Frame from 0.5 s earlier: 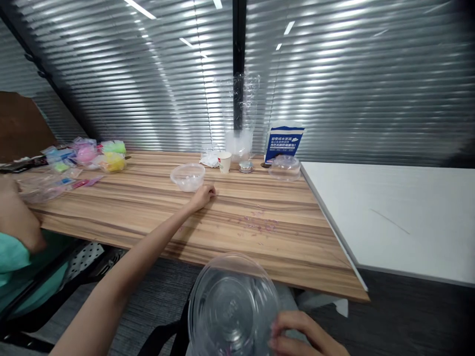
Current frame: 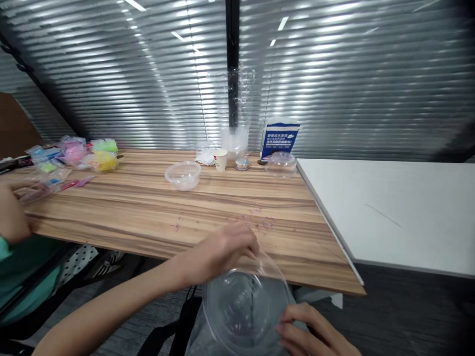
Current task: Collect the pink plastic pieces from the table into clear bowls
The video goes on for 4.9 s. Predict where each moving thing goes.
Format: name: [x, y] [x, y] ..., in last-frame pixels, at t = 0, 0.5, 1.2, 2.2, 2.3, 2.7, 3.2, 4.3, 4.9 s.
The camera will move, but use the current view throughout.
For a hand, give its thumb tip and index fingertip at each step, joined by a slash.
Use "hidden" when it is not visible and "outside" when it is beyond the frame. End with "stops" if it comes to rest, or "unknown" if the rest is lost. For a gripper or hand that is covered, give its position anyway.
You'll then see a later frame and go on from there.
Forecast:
clear plastic bowl: hidden [289, 247] [283, 201] [285, 181] stops
small pink plastic pieces: [255, 221] [255, 221] [255, 221] [250, 218] [250, 216] [245, 219] [247, 215] [239, 215] [237, 216]
left hand: [248, 246]/[253, 256] [216, 200]/[220, 200] [267, 185]/[272, 188] [244, 217]/[241, 199] [242, 210]/[237, 195] [240, 190]/[249, 190] [240, 205]/[242, 204] [236, 213]/[239, 208] [238, 203]/[239, 203]

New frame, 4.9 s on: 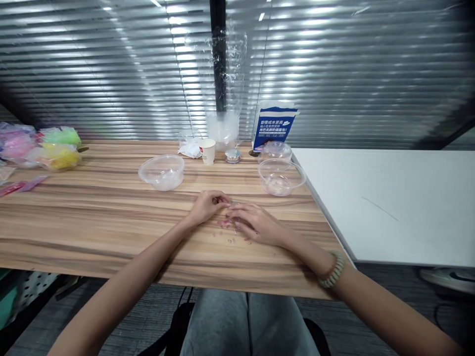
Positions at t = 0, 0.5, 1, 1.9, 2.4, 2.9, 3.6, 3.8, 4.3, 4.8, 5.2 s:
clear plastic bowl: [281, 177] [281, 177] [281, 177] [281, 177] [281, 177] [281, 177] [270, 216] [233, 346] outside outside outside
small pink plastic pieces: [229, 222] [235, 223] [232, 225] [236, 228] [234, 224] [238, 224] [252, 230] stops
left hand: [229, 204]/[230, 203] [232, 225]/[234, 218] [233, 227]/[234, 222] [237, 237]/[234, 230] [230, 229]/[230, 229] [226, 223]/[224, 224] [202, 240]/[213, 223] [200, 254]/[208, 230] [209, 262]/[211, 236] [202, 251]/[207, 233] [208, 262]/[214, 238]
right hand: [236, 225]/[225, 221] [250, 219]/[238, 221] [245, 225]/[231, 227] [250, 223]/[238, 229] [241, 234]/[235, 233] [248, 212]/[243, 210] [284, 249]/[282, 252] outside outside outside outside

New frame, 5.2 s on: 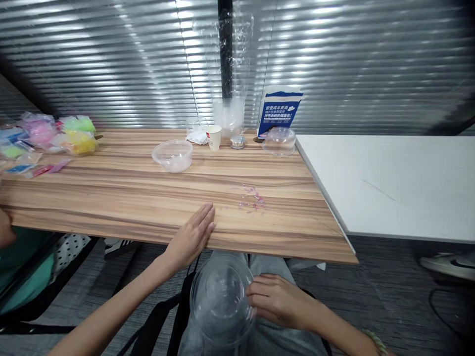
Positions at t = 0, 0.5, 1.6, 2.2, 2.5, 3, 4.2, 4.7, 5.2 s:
clear plastic bowl: [222, 301] [225, 290] [259, 279] [289, 175] [286, 171] stops
clear plastic bowl: [173, 154] [173, 154] [173, 154] [170, 155] [163, 146] [207, 207] [218, 294] [218, 288] [216, 292]
left hand: [215, 229]/[219, 211] [228, 260]/[241, 239] [213, 226]/[222, 223] [172, 161]/[174, 162] [160, 147]/[157, 147] [191, 231]/[205, 227] [199, 321]/[197, 319] [198, 305]/[194, 308] [194, 302]/[190, 305]
right hand: [252, 310]/[249, 307] [254, 297]/[254, 296] [307, 300]/[296, 292] [304, 198]/[297, 185] [300, 208]/[293, 191] [255, 233]/[244, 213] [229, 228]/[222, 206] [228, 236]/[222, 209] [222, 266]/[206, 239]

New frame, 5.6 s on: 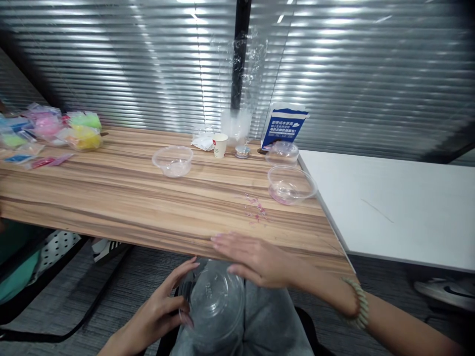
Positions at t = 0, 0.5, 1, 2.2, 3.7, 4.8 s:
right hand: [230, 277]/[212, 251] [212, 269]/[197, 243] [218, 286]/[197, 270] [233, 207]/[231, 192] [240, 231]/[224, 220] [235, 217]/[231, 226]

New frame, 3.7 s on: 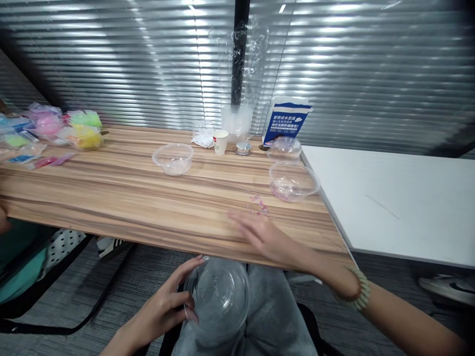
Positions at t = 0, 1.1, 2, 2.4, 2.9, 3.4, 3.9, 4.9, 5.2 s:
clear plastic bowl: [218, 300] [220, 298] [229, 298] [238, 304] [239, 303] [242, 304] [242, 304] [244, 303] [246, 303]
left hand: [193, 309]/[191, 314] [195, 309]/[191, 314] [204, 313]/[201, 315] [211, 312]/[208, 315] [213, 313]/[211, 316] [217, 317]/[213, 316] [218, 315]/[214, 314] [217, 317]/[214, 315] [219, 321]/[215, 316]
right hand: [241, 229]/[225, 218] [236, 214]/[232, 224] [233, 260]/[223, 258] [268, 236]/[257, 226] [249, 268]/[237, 265] [277, 225]/[266, 215] [262, 255]/[249, 246] [273, 229]/[261, 220] [274, 226]/[266, 228]

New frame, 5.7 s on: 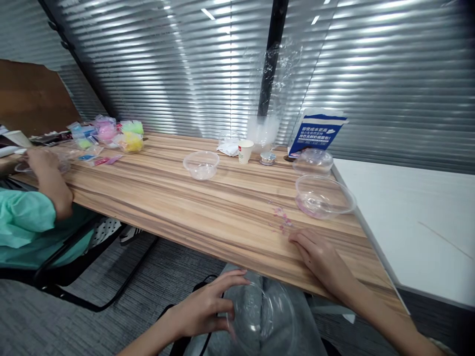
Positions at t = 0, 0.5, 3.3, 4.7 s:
clear plastic bowl: [260, 316] [261, 317] [281, 326] [271, 327]
left hand: [235, 335]/[231, 325] [236, 331]/[232, 325] [247, 331]/[246, 335] [236, 348]/[233, 348]

